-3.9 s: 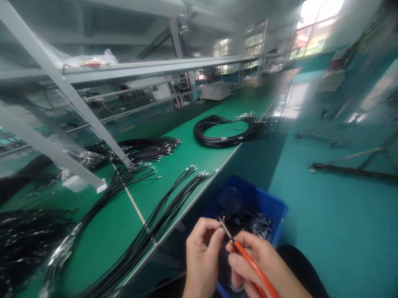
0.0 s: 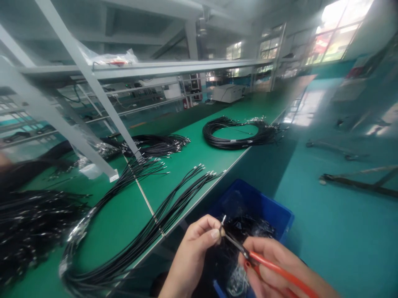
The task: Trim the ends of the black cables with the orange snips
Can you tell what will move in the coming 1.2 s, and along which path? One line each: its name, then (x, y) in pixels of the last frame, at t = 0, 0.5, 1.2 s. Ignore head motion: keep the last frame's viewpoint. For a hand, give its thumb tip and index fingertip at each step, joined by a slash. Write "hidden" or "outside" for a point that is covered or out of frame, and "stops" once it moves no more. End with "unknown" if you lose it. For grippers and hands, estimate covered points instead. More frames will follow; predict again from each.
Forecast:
right hand: (251, 263)/(242, 260) (253, 253)/(241, 257) (252, 266)/(241, 261)

